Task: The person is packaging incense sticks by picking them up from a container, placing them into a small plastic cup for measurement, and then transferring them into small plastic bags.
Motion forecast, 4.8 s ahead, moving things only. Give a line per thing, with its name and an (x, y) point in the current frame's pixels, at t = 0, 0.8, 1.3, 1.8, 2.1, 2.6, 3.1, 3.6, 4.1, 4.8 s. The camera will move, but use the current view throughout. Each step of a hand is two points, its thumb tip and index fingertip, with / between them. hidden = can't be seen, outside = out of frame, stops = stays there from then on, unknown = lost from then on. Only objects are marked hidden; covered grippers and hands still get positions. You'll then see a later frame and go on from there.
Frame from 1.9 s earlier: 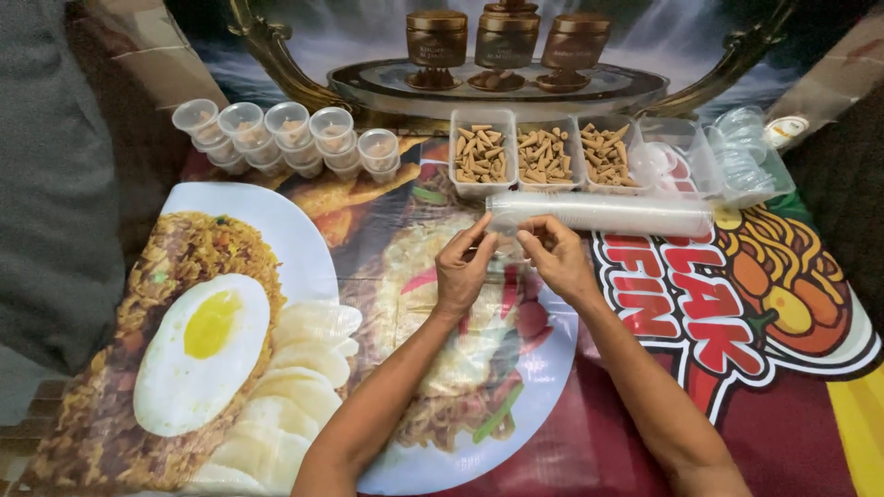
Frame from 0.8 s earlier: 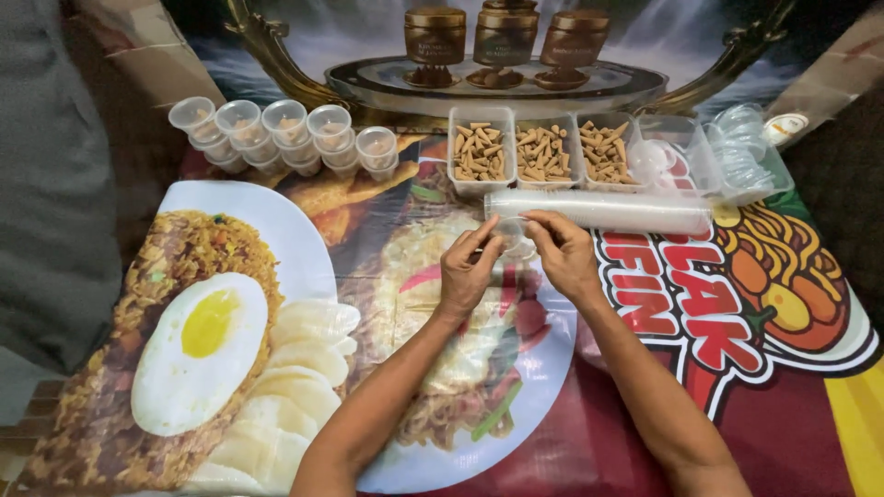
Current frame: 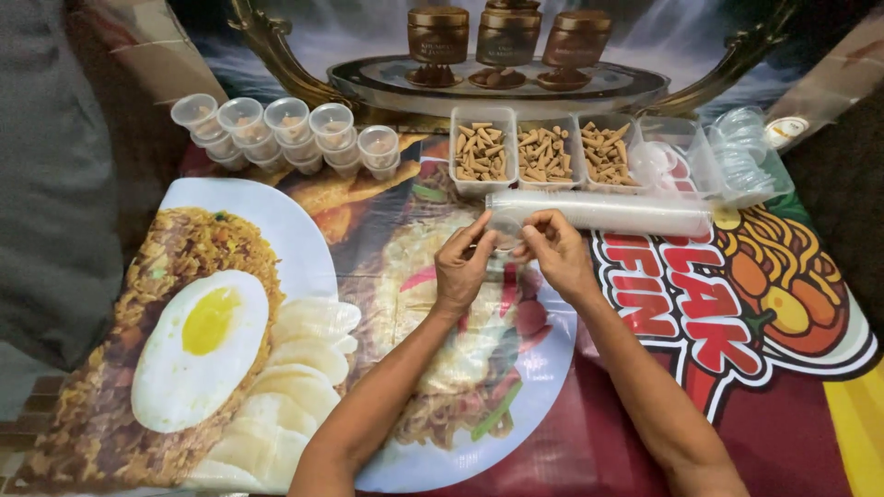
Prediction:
small lidded plastic cup with incense cones: (506, 237) (509, 234) (503, 237) (507, 235) (508, 234) (500, 238) (497, 230) (504, 224) (485, 256) (495, 233)
left hand: (491, 234)/(486, 211) (492, 238)/(488, 215) (490, 236)/(484, 211) (497, 238)/(489, 214) (498, 238)/(489, 213) (515, 259)/(476, 203) (509, 247)/(480, 206) (498, 236)/(488, 201) (483, 224)/(492, 234) (491, 229)/(480, 216)
right hand: (527, 229)/(523, 219) (528, 226)/(524, 214) (523, 232)/(520, 224) (530, 223)/(524, 216) (533, 222)/(526, 215) (559, 212)/(555, 204) (527, 233)/(528, 227) (514, 235)/(522, 215) (493, 262)/(490, 230) (502, 247)/(516, 221)

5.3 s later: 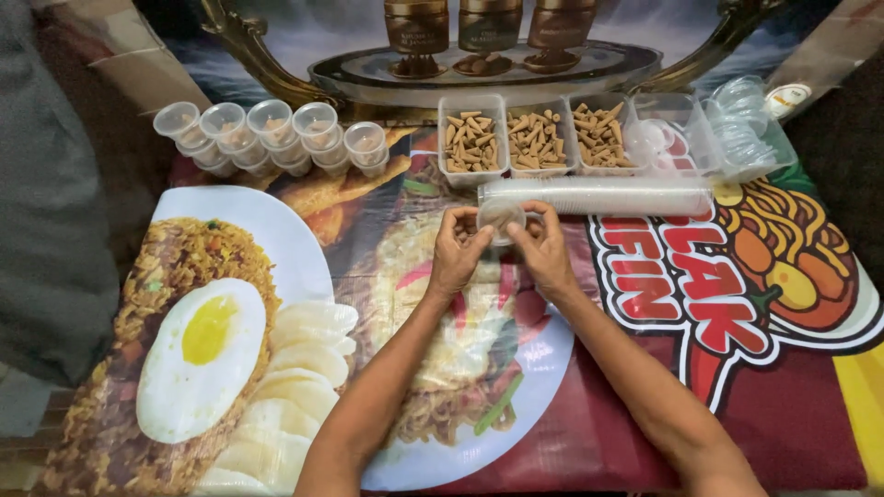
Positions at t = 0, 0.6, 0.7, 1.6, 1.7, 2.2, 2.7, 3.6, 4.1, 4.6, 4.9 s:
right hand: (509, 226)/(521, 202) (505, 226)/(520, 204) (494, 242)/(516, 211) (495, 244)/(514, 212) (508, 225)/(514, 207) (495, 244)/(512, 212) (507, 227)/(519, 203) (517, 224)/(518, 205) (496, 243)/(513, 213) (508, 229)/(517, 206) (512, 224)/(515, 205)

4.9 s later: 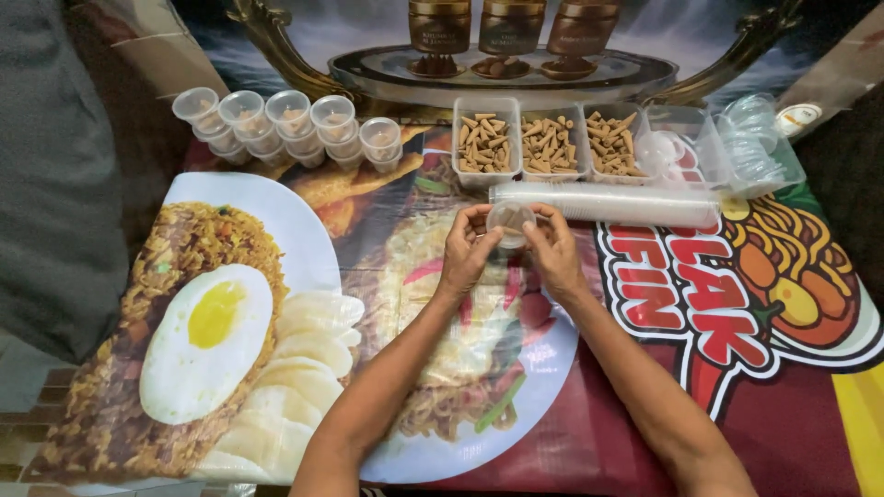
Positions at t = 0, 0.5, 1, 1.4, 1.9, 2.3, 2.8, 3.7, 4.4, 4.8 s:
small lidded plastic cup with incense cones: (511, 224) (504, 228) (505, 227) (505, 228) (507, 226) (509, 229) (505, 236) (503, 238) (411, 150) (376, 115)
left hand: (501, 228)/(489, 206) (495, 225)/(482, 202) (494, 224)/(480, 202) (494, 225)/(480, 203) (495, 226)/(480, 203) (509, 255)/(498, 202) (503, 263)/(491, 218) (501, 264)/(493, 234) (410, 177)/(400, 153) (378, 143)/(366, 123)
right hand: (524, 225)/(528, 207) (512, 232)/(521, 211) (508, 241)/(525, 213) (504, 245)/(524, 216) (517, 228)/(529, 206) (531, 220)/(525, 216) (510, 263)/(520, 231) (506, 261)/(510, 235) (427, 167)/(426, 141) (395, 132)/(393, 107)

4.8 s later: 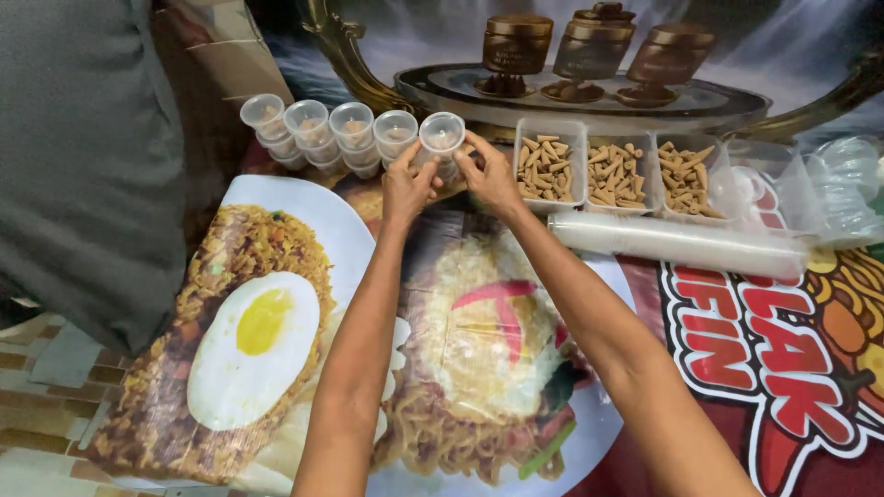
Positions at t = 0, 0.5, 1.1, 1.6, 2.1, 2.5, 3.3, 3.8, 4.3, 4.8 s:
small open clear plastic cup: hidden hidden hidden hidden hidden hidden (558, 235) (520, 241) (572, 283) (566, 284)
left hand: (437, 162)/(425, 140) (434, 162)/(425, 143) (469, 204)/(468, 196) (557, 274)/(557, 266) (547, 286)/(545, 283) (548, 286)/(546, 282) (560, 255)/(555, 219) (523, 262)/(503, 204) (568, 305)/(579, 258) (570, 300)/(560, 281)
right hand: (456, 152)/(456, 126) (457, 159)/(457, 135) (479, 230)/(482, 201) (578, 279)/(579, 265) (571, 289)/(572, 278) (571, 290)/(572, 278) (566, 283)/(580, 239) (567, 283)/(582, 241) (592, 285)/(577, 279) (573, 292)/(583, 272)

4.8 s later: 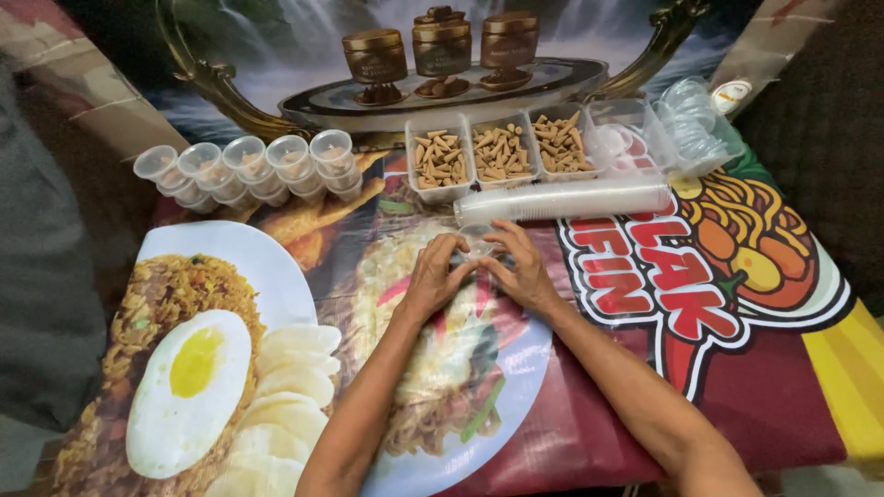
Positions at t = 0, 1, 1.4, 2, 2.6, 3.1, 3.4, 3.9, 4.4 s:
left hand: (481, 266)/(468, 252) (483, 273)/(462, 228) stops
right hand: (478, 258)/(483, 238) (483, 259)/(485, 224) (516, 216)/(521, 191) (558, 158)/(553, 142) (552, 149)/(551, 140) (554, 149)/(559, 141) (557, 152)/(556, 139) (548, 146)/(555, 135) (538, 134)/(545, 128)

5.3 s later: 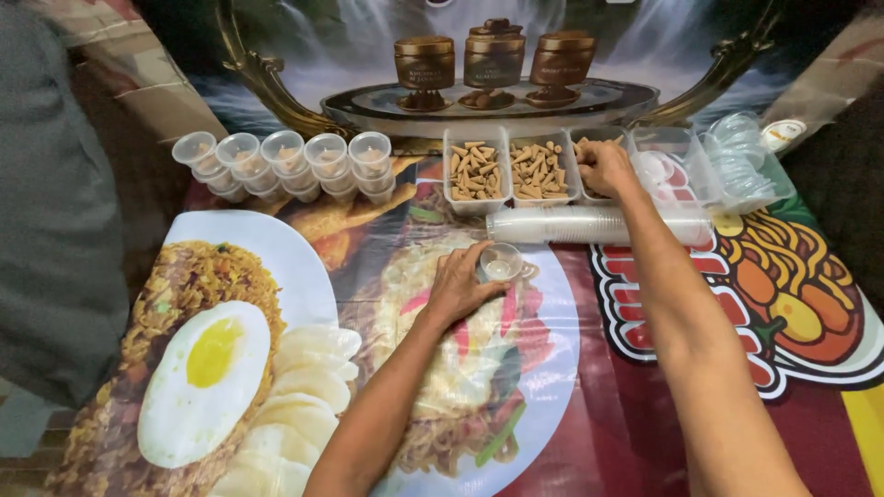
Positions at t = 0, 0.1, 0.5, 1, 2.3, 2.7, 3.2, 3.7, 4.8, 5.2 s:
brown incense cone: hidden hidden (592, 148) (501, 256) (494, 264) (492, 260) (492, 262) hidden (490, 264) (490, 264)
brown incense cone: hidden hidden hidden hidden hidden hidden (552, 150) (499, 257) stops
right hand: (577, 170)/(576, 160) (582, 169)/(579, 160) (595, 163)/(593, 153) (511, 258)/(512, 248) (549, 188)/(555, 173) (556, 167)/(565, 163) (556, 159)/(552, 154) (504, 262)/(504, 250) (516, 267)/(516, 247) (544, 179)/(547, 169)

